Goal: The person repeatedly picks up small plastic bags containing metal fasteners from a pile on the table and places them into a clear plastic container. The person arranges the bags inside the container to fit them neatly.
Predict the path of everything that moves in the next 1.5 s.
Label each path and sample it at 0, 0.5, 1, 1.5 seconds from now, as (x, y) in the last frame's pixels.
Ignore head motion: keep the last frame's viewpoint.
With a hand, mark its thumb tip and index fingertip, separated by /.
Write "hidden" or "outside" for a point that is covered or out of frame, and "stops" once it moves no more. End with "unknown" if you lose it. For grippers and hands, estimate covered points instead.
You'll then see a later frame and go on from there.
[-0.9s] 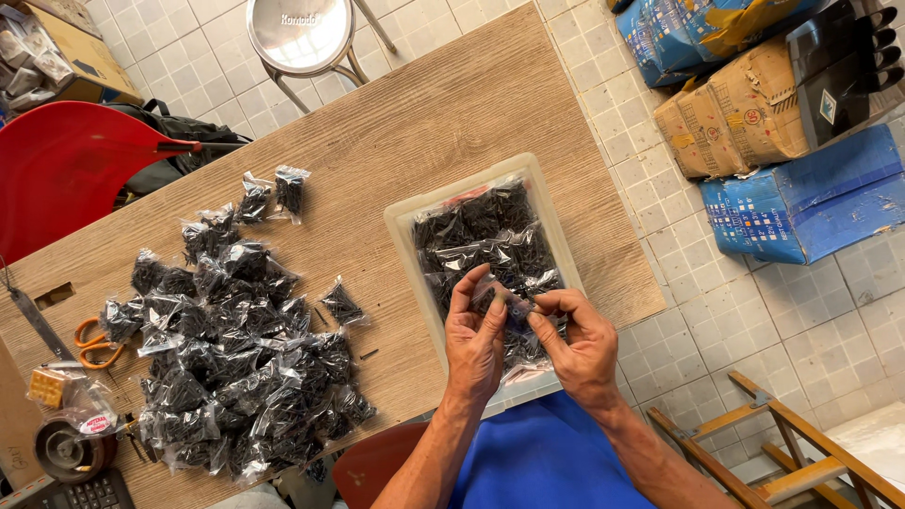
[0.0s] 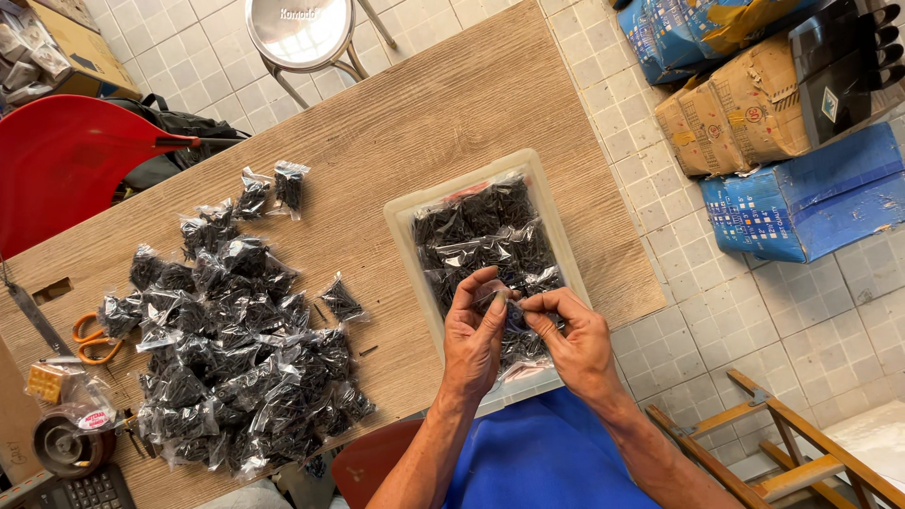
left hand: (501, 298)/(492, 271) (513, 300)/(478, 259) (520, 320)/(478, 262) (500, 299)/(472, 273)

